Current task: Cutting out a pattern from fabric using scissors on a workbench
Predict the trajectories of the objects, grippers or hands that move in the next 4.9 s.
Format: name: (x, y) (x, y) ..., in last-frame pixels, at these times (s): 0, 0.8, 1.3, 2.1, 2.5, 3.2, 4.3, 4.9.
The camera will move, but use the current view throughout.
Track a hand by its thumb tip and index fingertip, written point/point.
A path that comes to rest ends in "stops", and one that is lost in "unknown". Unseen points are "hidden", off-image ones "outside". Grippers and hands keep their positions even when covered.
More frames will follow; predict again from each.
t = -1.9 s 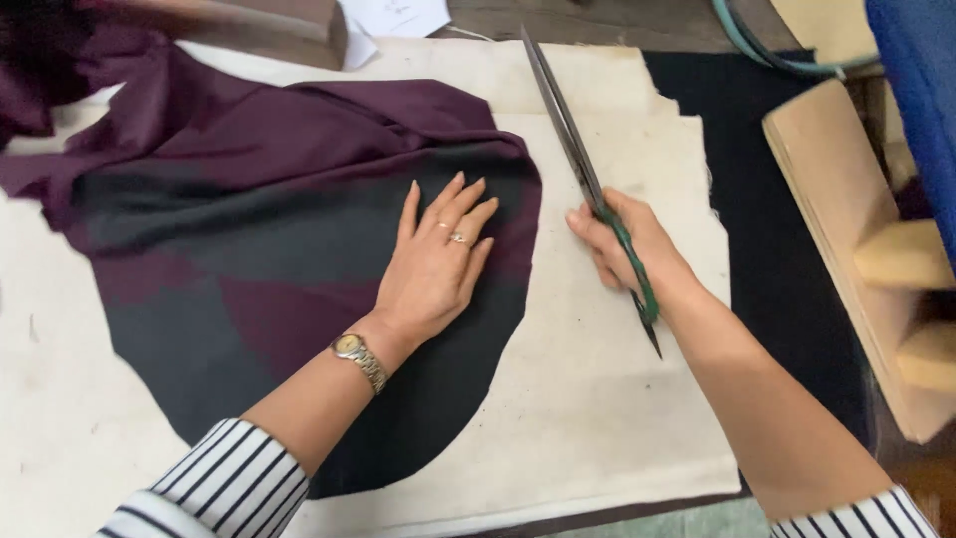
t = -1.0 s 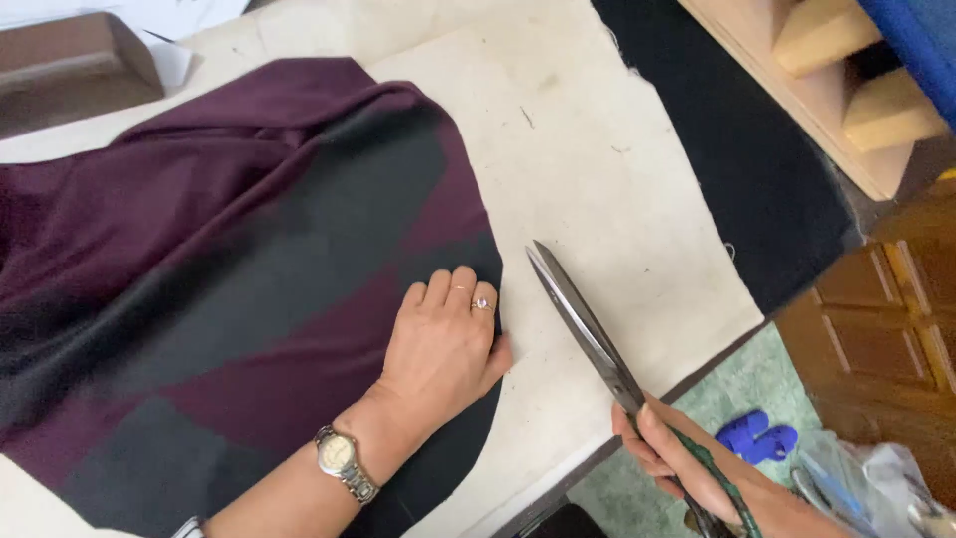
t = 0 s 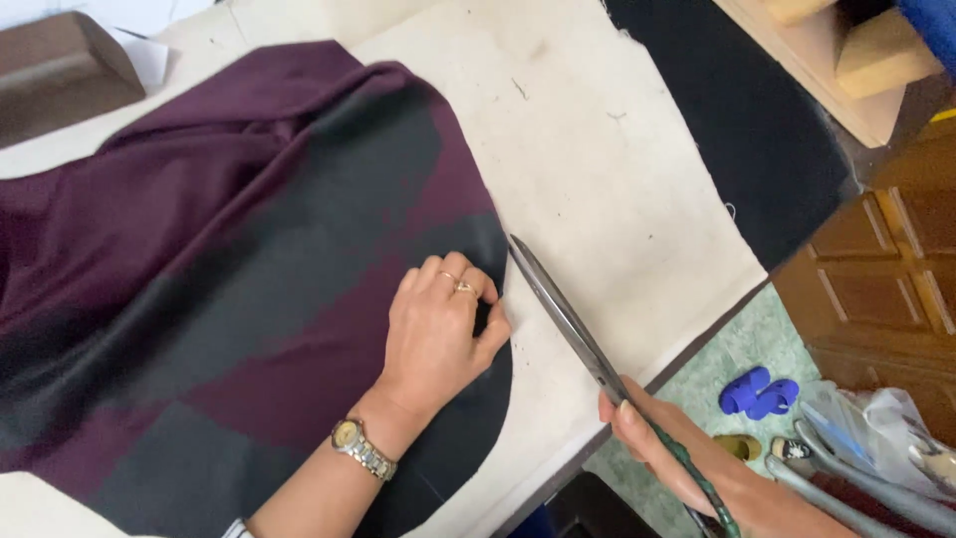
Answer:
large tailor's scissors with green-wrapped handles: (612, 386) (581, 362) (579, 362) (576, 364) (575, 363) (590, 350) (699, 129) (683, 132)
left hand: (495, 301)/(484, 302) (497, 296)/(485, 300) (497, 296)/(486, 299) (497, 296)/(487, 299) (497, 295)/(486, 300) (509, 297)/(487, 286) (470, 337)/(437, 295) (506, 329)/(477, 275)
right hand: (619, 401)/(598, 424) (571, 374)/(545, 369) (567, 371)/(552, 350) (566, 368)/(592, 414) (568, 373)/(592, 416) (590, 358)/(601, 403) (730, 129)/(719, 168) (718, 131)/(711, 157)

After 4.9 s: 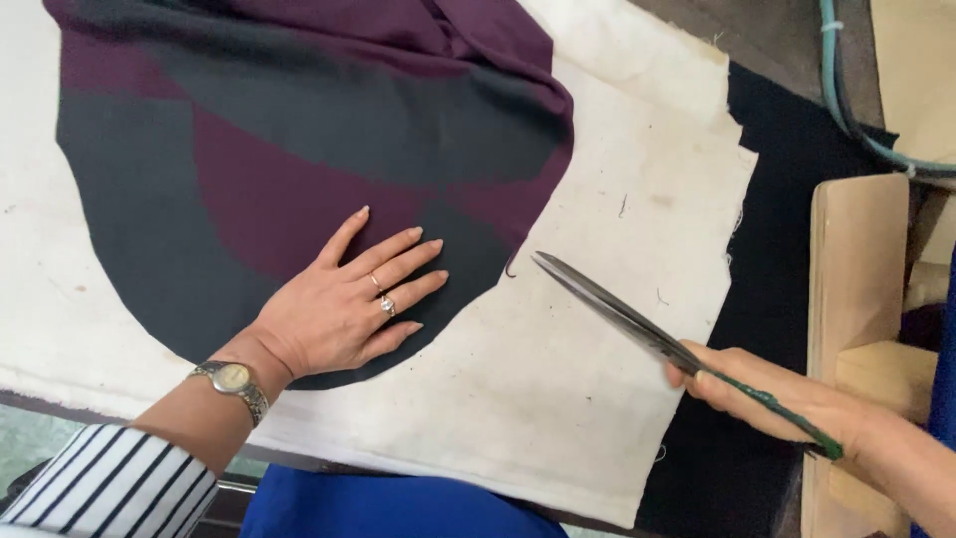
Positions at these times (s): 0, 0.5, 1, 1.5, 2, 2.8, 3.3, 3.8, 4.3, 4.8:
large tailor's scissors with green-wrapped handles: (681, 357) (663, 342) (658, 339) (644, 335) (647, 331) stops
right hand: (701, 381)/(680, 396) (672, 361)/(670, 383) (666, 359)/(666, 381) (647, 351)/(653, 379) (645, 352)/(660, 368) (645, 351)/(647, 374) (644, 348)/(624, 368) (651, 343)/(683, 378) (645, 347)/(642, 376) (646, 346)/(653, 378)

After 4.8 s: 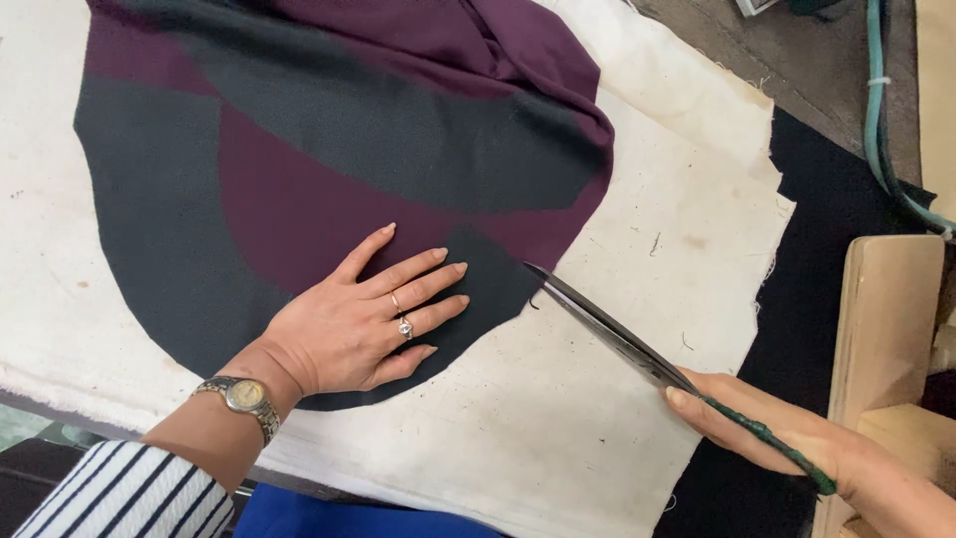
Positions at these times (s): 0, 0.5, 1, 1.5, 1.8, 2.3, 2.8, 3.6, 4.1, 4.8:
large tailor's scissors with green-wrapped handles: (674, 378) (677, 379) (656, 362) (650, 360) (654, 362) (634, 349) (635, 350) (623, 340) (615, 333) (612, 331)
right hand: (668, 396)/(671, 428) (666, 393)/(683, 424) (645, 381)/(652, 405) (642, 382)/(663, 401) (643, 381)/(659, 404) (622, 367)/(655, 386) (626, 367)/(651, 389) (612, 356)/(647, 375) (604, 348)/(636, 372) (601, 350)/(630, 373)

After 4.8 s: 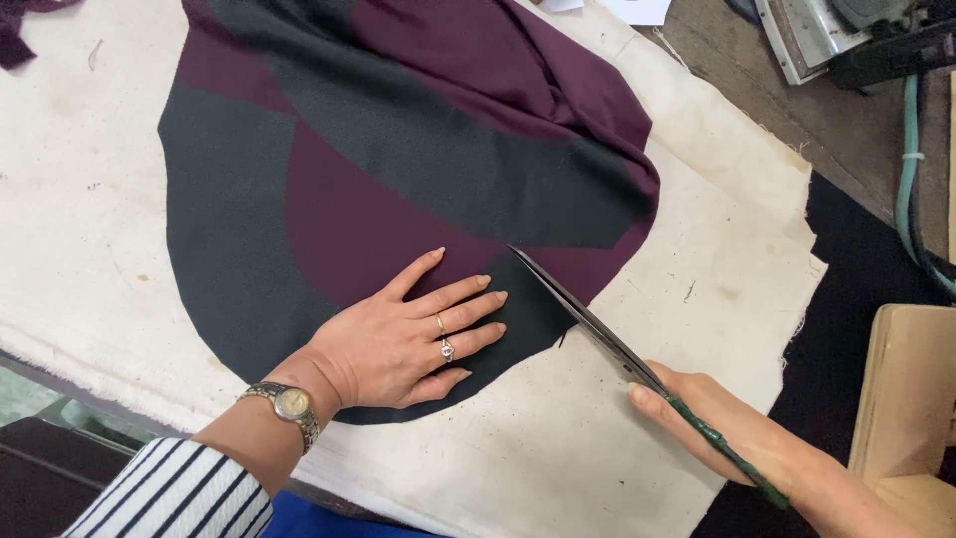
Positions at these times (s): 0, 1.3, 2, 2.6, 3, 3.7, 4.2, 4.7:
large tailor's scissors with green-wrapped handles: (644, 372) (644, 374) (646, 379) (638, 364) (657, 355) (658, 276) (658, 275) (698, 148)
left hand: (471, 377)/(506, 328) (471, 377)/(505, 329) (468, 380)/(503, 331) (458, 373)/(495, 324) (511, 387)/(526, 335) (539, 360)/(538, 302) (541, 357)/(540, 300) (544, 369)/(541, 308)
right hand: (633, 390)/(659, 416) (632, 391)/(655, 418) (628, 397)/(609, 407) (660, 425)/(640, 363) (732, 422)/(667, 357) (680, 298)/(646, 298) (708, 289)/(677, 285) (708, 183)/(743, 165)

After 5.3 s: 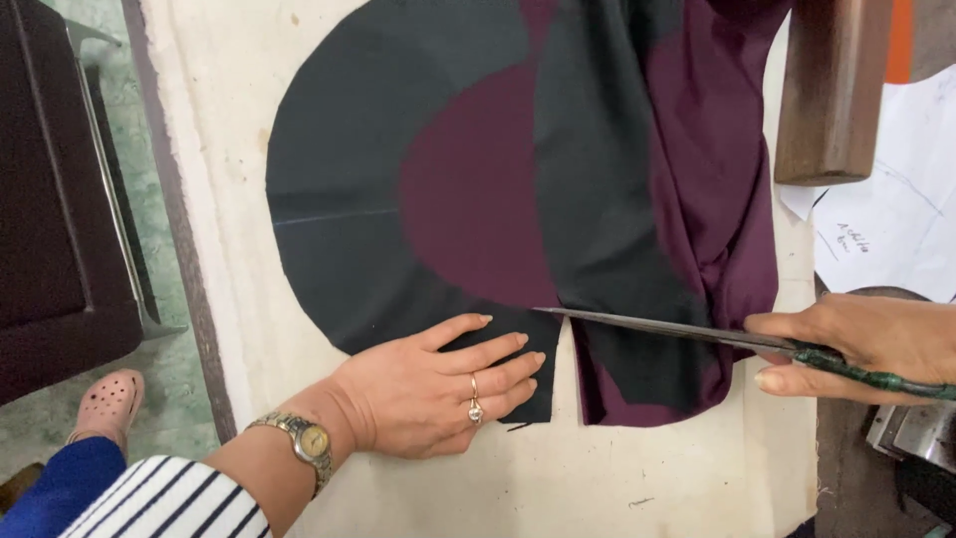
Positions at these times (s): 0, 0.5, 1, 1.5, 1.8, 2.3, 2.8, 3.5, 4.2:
large tailor's scissors with green-wrapped handles: (760, 344) (752, 347) (751, 347) (753, 342) (753, 338) (757, 338) (734, 342) (721, 352) (720, 352)
right hand: (758, 381)/(785, 373) (746, 381)/(780, 376) (748, 379)/(779, 374) (749, 372)/(781, 369) (750, 369)/(782, 366) (751, 369)/(785, 365) (732, 375)/(774, 373) (720, 385)/(754, 389) (717, 384)/(749, 390)

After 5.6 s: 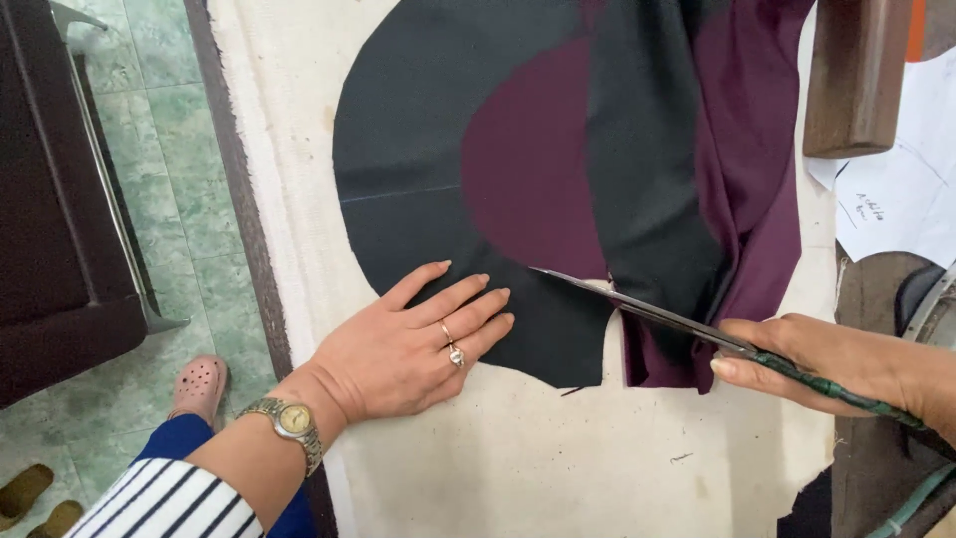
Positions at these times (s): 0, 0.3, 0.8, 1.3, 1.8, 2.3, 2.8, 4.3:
large tailor's scissors with green-wrapped handles: (723, 341) (722, 340) (720, 345) (698, 351) (691, 354) (689, 366) (665, 368) (626, 382)
right hand: (711, 369)/(748, 386) (712, 369)/(750, 383) (710, 372)/(749, 390) (685, 376)/(713, 396) (678, 379)/(711, 395) (673, 389)/(688, 408) (647, 388)/(682, 415) (609, 398)/(621, 428)

